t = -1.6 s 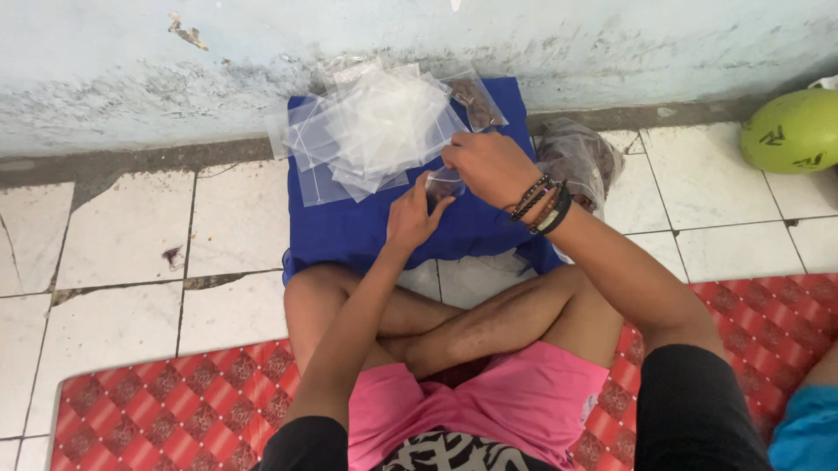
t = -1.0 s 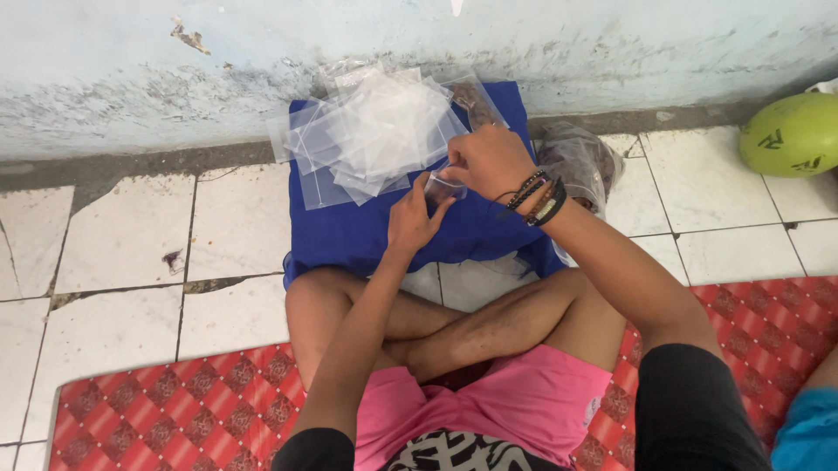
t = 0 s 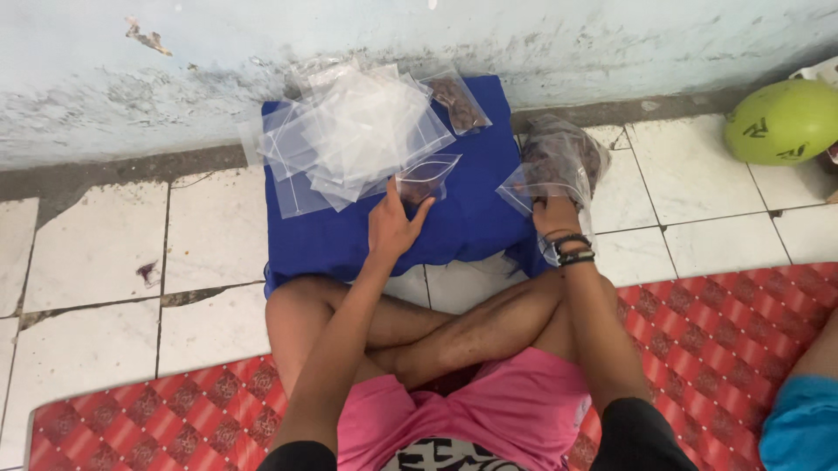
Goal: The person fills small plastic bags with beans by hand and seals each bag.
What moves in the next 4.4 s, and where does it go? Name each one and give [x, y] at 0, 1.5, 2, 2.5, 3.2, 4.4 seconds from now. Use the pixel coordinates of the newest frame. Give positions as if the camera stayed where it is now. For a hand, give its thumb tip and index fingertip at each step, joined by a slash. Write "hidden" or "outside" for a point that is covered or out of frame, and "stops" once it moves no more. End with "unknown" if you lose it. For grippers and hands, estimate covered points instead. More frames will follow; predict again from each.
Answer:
right hand: [541, 196]/[547, 183] [529, 182]/[536, 170] [535, 185]/[542, 179] [527, 202]/[535, 208] [521, 195]/[531, 205] [524, 183]/[537, 190]

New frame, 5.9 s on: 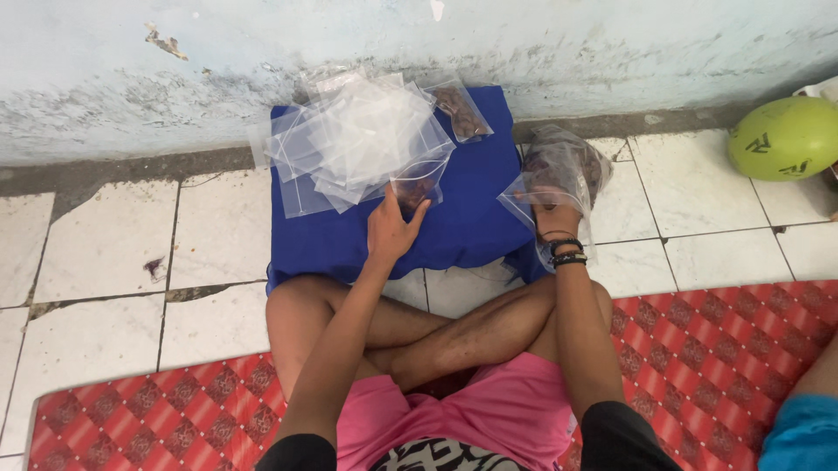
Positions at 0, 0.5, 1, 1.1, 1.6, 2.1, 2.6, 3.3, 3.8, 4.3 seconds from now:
right hand: [528, 190]/[533, 184] [533, 191]/[539, 183] [535, 190]/[542, 184] [533, 191]/[543, 191] [533, 194]/[540, 186] [532, 189]/[542, 187] [546, 192]/[544, 186] [527, 199]/[534, 207] [532, 195]/[545, 193] [529, 209]/[539, 212]

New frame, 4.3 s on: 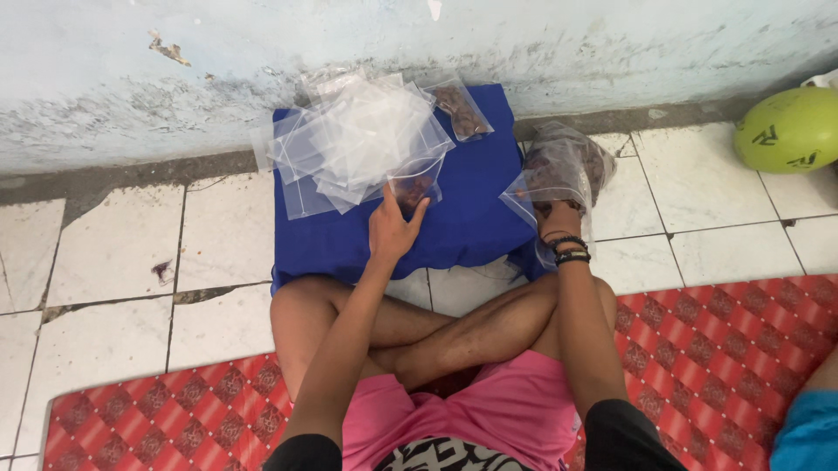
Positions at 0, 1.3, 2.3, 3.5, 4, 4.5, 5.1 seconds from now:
small clear zip bag with brown beans: [414, 183] [414, 183] [413, 183] [411, 196] [411, 197] [415, 202] [425, 200]
left hand: [427, 202]/[395, 185] [428, 202]/[395, 186] [427, 202]/[394, 184] [426, 206]/[410, 196] [425, 205]/[412, 201] [437, 213]/[415, 198] [439, 216]/[423, 203]
right hand: [532, 206]/[542, 209] [531, 190]/[537, 195] [534, 203]/[541, 208] [428, 174]/[423, 174] [418, 178]/[424, 173] [415, 192]/[427, 181] [440, 203]/[440, 189]

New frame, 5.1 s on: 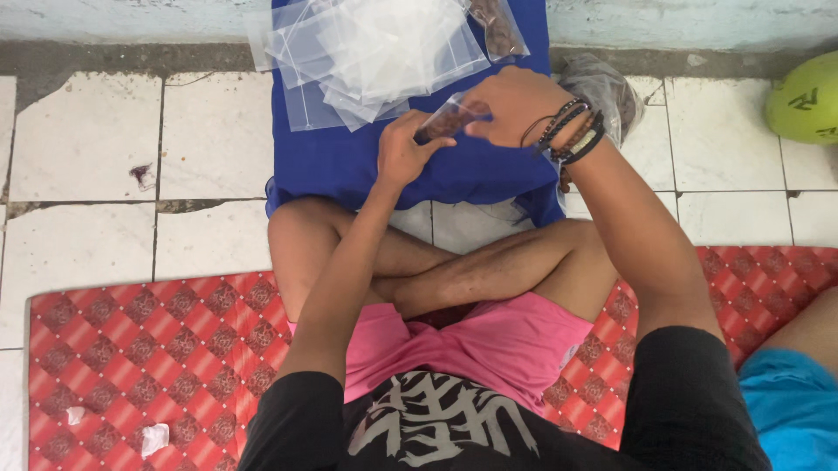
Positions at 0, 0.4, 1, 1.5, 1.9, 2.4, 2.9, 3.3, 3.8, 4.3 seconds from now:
small clear zip bag with brown beans: [444, 120] [440, 116] [443, 114] [439, 126] [434, 123] [439, 118] [445, 104] [444, 104] [440, 101] [437, 99]
left hand: [456, 141]/[439, 124] [458, 141]/[442, 125] [458, 136]/[443, 122] [456, 133]/[440, 128] [451, 129]/[434, 137] [452, 135]/[434, 133] [450, 132]/[432, 123] [447, 130]/[429, 122] [446, 127]/[427, 116] [442, 124]/[425, 113]
right hand: [464, 125]/[464, 109] [444, 115]/[480, 125] [433, 116]/[484, 108] [431, 151]/[471, 133] [436, 139]/[467, 138] [436, 133]/[445, 116] [475, 76]/[471, 62] [580, 158]/[586, 163] [557, 162]/[566, 143] [554, 150]/[555, 144]

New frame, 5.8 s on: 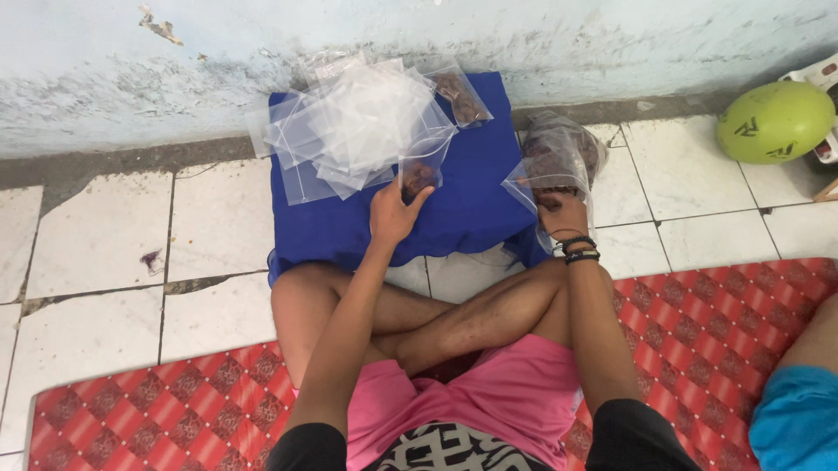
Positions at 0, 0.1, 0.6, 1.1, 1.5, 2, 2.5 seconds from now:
right hand: [538, 201]/[539, 193] [538, 203]/[540, 194] [538, 199]/[539, 191] [541, 193]/[546, 191] [541, 210]/[546, 209] [540, 210]/[540, 203] [535, 193]/[535, 186]

